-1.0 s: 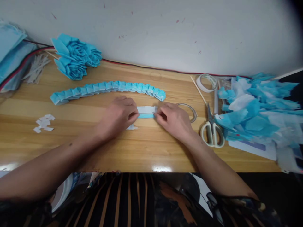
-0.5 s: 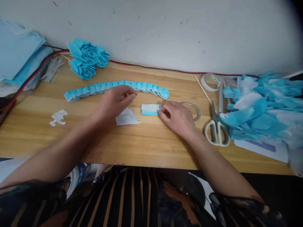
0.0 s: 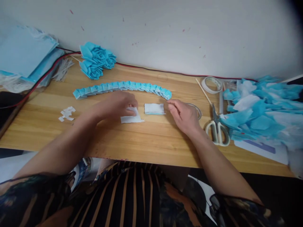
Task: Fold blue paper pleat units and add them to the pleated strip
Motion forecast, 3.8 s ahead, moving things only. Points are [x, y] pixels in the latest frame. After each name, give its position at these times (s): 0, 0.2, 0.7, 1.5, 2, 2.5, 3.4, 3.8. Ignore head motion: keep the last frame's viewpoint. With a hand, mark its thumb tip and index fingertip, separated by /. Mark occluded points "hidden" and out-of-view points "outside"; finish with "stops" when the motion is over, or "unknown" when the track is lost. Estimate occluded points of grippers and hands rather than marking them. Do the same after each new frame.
white-handled scissors: [216, 125] [216, 125] [216, 125] [216, 125] [218, 125] [253, 128] [208, 147] [198, 145]
thin white tape roll: [193, 112] [193, 112] [193, 112] [193, 112] [193, 112] [199, 110] [173, 111] [173, 110]
left hand: [135, 112]/[134, 110] [133, 109]/[131, 110] [135, 100]/[136, 97] [156, 128]/[152, 133] [194, 127]/[188, 127] [198, 112]/[191, 115] [170, 102]/[162, 111] [167, 99]/[160, 112]
right hand: [170, 105]/[165, 104] [174, 103]/[168, 101] [192, 95]/[184, 96] [220, 108]/[211, 108] [211, 133]/[214, 127] [241, 144]/[239, 119] [225, 153]/[183, 135] [215, 150]/[170, 137]

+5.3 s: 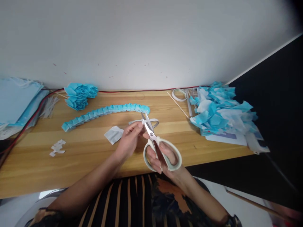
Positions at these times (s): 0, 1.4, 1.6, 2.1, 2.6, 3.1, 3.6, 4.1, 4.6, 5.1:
white-handled scissors: [156, 143] [160, 146] [158, 147] [160, 148] [156, 163] [167, 155] [161, 150] [157, 146] [160, 150] [169, 151]
left hand: [145, 122]/[147, 128] [147, 123]/[145, 131] [144, 123]/[142, 132] [145, 124]/[144, 131] [147, 125]/[146, 126] [145, 123]/[145, 127] [145, 123]/[146, 129] [142, 120]/[141, 131] [144, 123]/[145, 124] [147, 124]/[148, 125]
right hand: [159, 141]/[141, 137] [166, 148]/[148, 145] [164, 147]/[147, 146] [163, 147]/[145, 144] [161, 171]/[142, 161] [177, 161]/[155, 154] [169, 154]/[149, 149] [166, 147]/[144, 144] [169, 151]/[144, 147] [181, 155]/[157, 148]

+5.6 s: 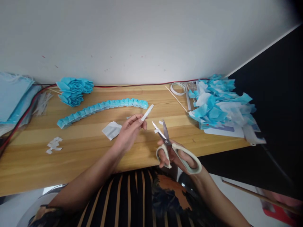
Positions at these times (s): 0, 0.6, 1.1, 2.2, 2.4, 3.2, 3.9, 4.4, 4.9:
white-handled scissors: [169, 146] [164, 146] [163, 139] [163, 140] [163, 140] [163, 140] [159, 154] [169, 149] [164, 145]
thin white tape roll: [147, 113] [153, 116] [157, 120] [152, 114] [152, 114] [151, 113] [148, 114] [146, 115] [150, 117]
left hand: [144, 118]/[146, 120] [149, 123]/[152, 126] [153, 128]/[154, 133] [145, 123]/[151, 124] [145, 123]/[151, 124] [144, 124]/[150, 123] [143, 118]/[144, 123] [142, 117]/[143, 127] [144, 121]/[143, 132]
right hand: [179, 151]/[158, 143] [173, 149]/[151, 144] [172, 142]/[147, 139] [169, 142]/[149, 138] [169, 142]/[148, 137] [166, 142]/[147, 137] [167, 167]/[142, 151] [178, 153]/[155, 145] [174, 149]/[150, 143]

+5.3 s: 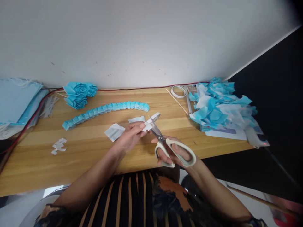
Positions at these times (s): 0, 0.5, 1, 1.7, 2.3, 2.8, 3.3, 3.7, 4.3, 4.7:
white-handled scissors: [165, 143] [166, 145] [169, 146] [172, 150] [172, 159] [202, 133] [191, 140] [182, 129] [178, 118] [186, 126]
thin white tape roll: [153, 119] [153, 118] [156, 118] [157, 122] [150, 124] [173, 119] [177, 120] stops
left hand: [147, 123]/[141, 135] [145, 123]/[142, 135] [146, 124]/[147, 132] [149, 123]/[156, 131] [153, 116]/[152, 123] [176, 111]/[174, 118] unknown
right hand: [173, 145]/[151, 141] [173, 145]/[151, 141] [172, 143]/[152, 143] [170, 151]/[153, 144] [164, 168]/[155, 159] [216, 136]/[195, 124] [196, 136]/[189, 142] [188, 125]/[186, 126] [176, 126]/[176, 129] [144, 116]/[143, 116]

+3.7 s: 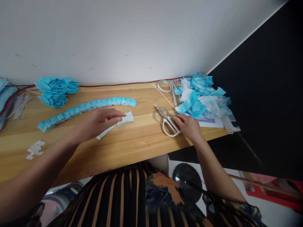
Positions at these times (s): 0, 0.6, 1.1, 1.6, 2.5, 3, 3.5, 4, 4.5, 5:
folded blue and white paper piece: [126, 118] [126, 118] [124, 119] [118, 106] [118, 104] [119, 104] [121, 105] [121, 101] [118, 102] [119, 103]
white-handled scissors: [168, 121] [164, 112] [172, 119] stops
left hand: [123, 118]/[125, 117] [115, 123]/[119, 124] [119, 108]/[120, 114] [120, 105]/[116, 94] [121, 105]/[123, 106] [125, 108]/[124, 107] [121, 109]/[122, 108] [122, 107]/[123, 106] [117, 102]/[116, 109] [120, 105]/[118, 110]
right hand: [173, 117]/[172, 119] [163, 119]/[163, 122] [131, 111]/[130, 111] [127, 105]/[130, 104] [128, 108]/[127, 109] [127, 107]/[129, 109] [125, 109]/[123, 96] [126, 109]/[123, 98] [132, 104]/[127, 93] [126, 110]/[123, 113]

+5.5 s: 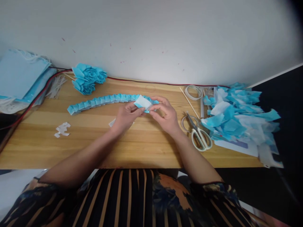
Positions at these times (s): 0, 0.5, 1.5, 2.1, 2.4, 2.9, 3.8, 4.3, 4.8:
folded blue and white paper piece: [143, 103] [146, 105] [146, 105] [150, 106] [149, 107] [149, 107] [150, 111] [150, 115] [150, 114]
left hand: [150, 108]/[146, 107] [149, 107]/[146, 109] [146, 110]/[143, 113] [147, 108]/[147, 110] [145, 108]/[144, 115] [147, 109]/[145, 115] [147, 113]/[144, 119] stops
right hand: [150, 111]/[149, 112] [150, 110]/[151, 104] [149, 114]/[146, 100] [149, 112]/[149, 105] [148, 113]/[149, 108] [148, 112]/[150, 109] [148, 112]/[149, 106] [151, 112]/[151, 110] [156, 108]/[150, 108]

